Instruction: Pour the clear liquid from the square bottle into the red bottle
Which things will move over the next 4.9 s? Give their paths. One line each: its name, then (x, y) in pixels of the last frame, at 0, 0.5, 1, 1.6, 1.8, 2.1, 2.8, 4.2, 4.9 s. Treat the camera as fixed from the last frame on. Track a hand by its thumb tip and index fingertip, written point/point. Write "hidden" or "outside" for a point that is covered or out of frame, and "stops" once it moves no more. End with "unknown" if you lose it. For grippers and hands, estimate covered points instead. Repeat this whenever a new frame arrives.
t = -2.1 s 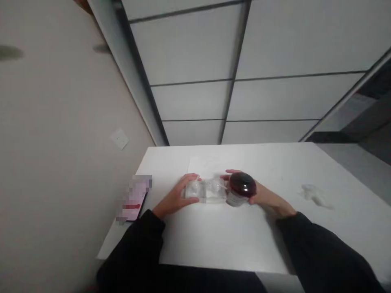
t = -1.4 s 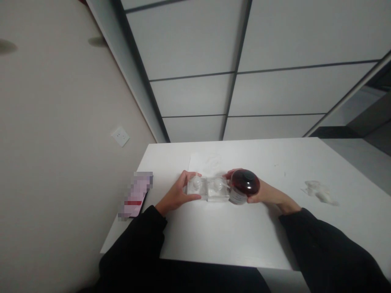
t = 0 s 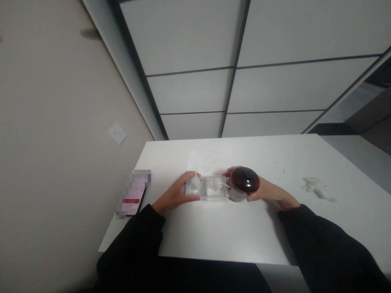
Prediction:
white pump top with tube: (194, 181) (194, 180) (191, 172) (191, 168) (191, 155) (195, 151) (199, 156) stops
left hand: (202, 200)/(199, 179) (199, 193)/(199, 175) (195, 178)/(191, 166) (194, 173)/(191, 161) (192, 158)/(191, 145) (198, 151)/(199, 144) (194, 155)/(195, 149) (215, 200)/(213, 177) (215, 200)/(212, 158)

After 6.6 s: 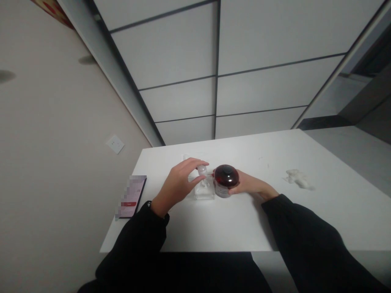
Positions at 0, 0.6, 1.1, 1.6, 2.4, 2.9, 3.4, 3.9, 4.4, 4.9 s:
round dark red bottle: (226, 179) (226, 179) (226, 179) (229, 178) (235, 270) (236, 273) (258, 219) (264, 220) (242, 223) (213, 213)
white pump top with tube: (202, 170) (194, 153) (197, 155) (198, 158) stops
small black cap: (228, 171) (228, 171) (228, 171) (231, 171) (233, 287) (229, 281) (223, 167) (227, 173) (224, 175) (224, 175)
left hand: (205, 177)/(208, 167) (196, 158)/(198, 146) (201, 156)/(201, 152) (190, 166)/(190, 156) outside/(240, 261) (243, 290)/(259, 279) (225, 174)/(229, 170) (224, 176)/(231, 178) (186, 185)/(180, 162) (183, 204)/(177, 182)
right hand: (225, 196)/(214, 174) (225, 197)/(214, 175) (225, 196)/(213, 174) (227, 195)/(217, 174) outside/(207, 244) outside/(216, 236) (243, 229)/(249, 202) (251, 235)/(251, 201) (228, 235)/(239, 205) (205, 226)/(218, 199)

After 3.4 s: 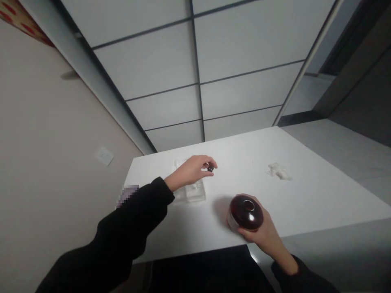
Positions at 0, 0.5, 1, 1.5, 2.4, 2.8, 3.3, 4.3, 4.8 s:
round dark red bottle: (246, 213) (249, 213) (231, 219) (205, 214) (203, 213) stops
clear square bottle: (180, 195) (180, 195) (180, 195) (175, 198) (173, 213) stops
small black cap: (210, 168) (216, 174) stops
left hand: (212, 175)/(216, 170) (214, 177)/(220, 178) (177, 190)/(171, 168) (177, 209)/(170, 187) (178, 229)/(177, 191) (179, 229)/(181, 190) (177, 228)/(183, 190) stops
right hand: (233, 225)/(236, 198) (239, 229)/(238, 197) (219, 232)/(228, 202) (198, 227)/(208, 199) (198, 230)/(203, 199) stops

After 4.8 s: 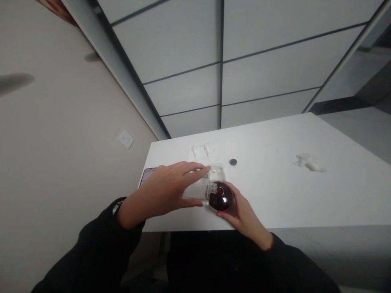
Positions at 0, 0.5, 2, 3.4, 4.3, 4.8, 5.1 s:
clear square bottle: (195, 189) (196, 190) (199, 189) (204, 190) (205, 190) (193, 193) (192, 196)
left hand: (200, 202)/(208, 170) (199, 203)/(210, 170) (203, 205)/(211, 172) (204, 208)/(214, 178) (209, 209)/(216, 177) (195, 206)/(191, 172) (195, 211)/(184, 183)

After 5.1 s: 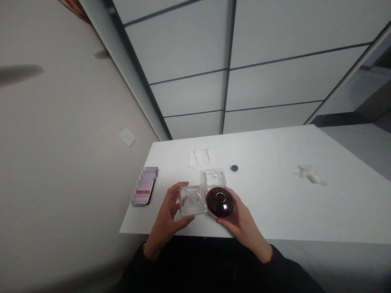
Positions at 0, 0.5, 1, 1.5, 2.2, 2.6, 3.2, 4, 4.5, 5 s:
clear square bottle: (192, 200) (194, 199) (194, 191) (198, 189) (201, 189) (204, 189) (206, 190) (210, 191) (215, 193) (219, 194)
left hand: (194, 215)/(185, 186) (199, 215)/(187, 178) (203, 208)/(186, 166) (205, 208)/(190, 163) (209, 209)/(198, 159) (208, 208)/(201, 159) (210, 212)/(207, 161) (214, 214)/(218, 165) (216, 212)/(226, 167) (220, 210)/(232, 167)

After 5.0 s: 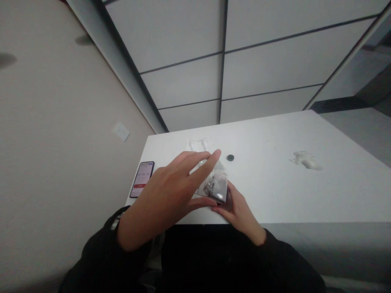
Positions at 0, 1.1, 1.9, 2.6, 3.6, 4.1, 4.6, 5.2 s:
round dark red bottle: (222, 194) (215, 192) (215, 192) (218, 192) (221, 196) (221, 196) (214, 192) (214, 190)
clear square bottle: (211, 183) (187, 182) (190, 176) (205, 178) (220, 181) (221, 181) (185, 182) (180, 182)
left hand: (212, 199)/(222, 154) (187, 191)/(177, 157) (195, 196)/(182, 155) (205, 199)/(210, 149) (221, 194)/(238, 156) (218, 198)/(235, 157) (173, 190)/(178, 169) (166, 184)/(180, 174)

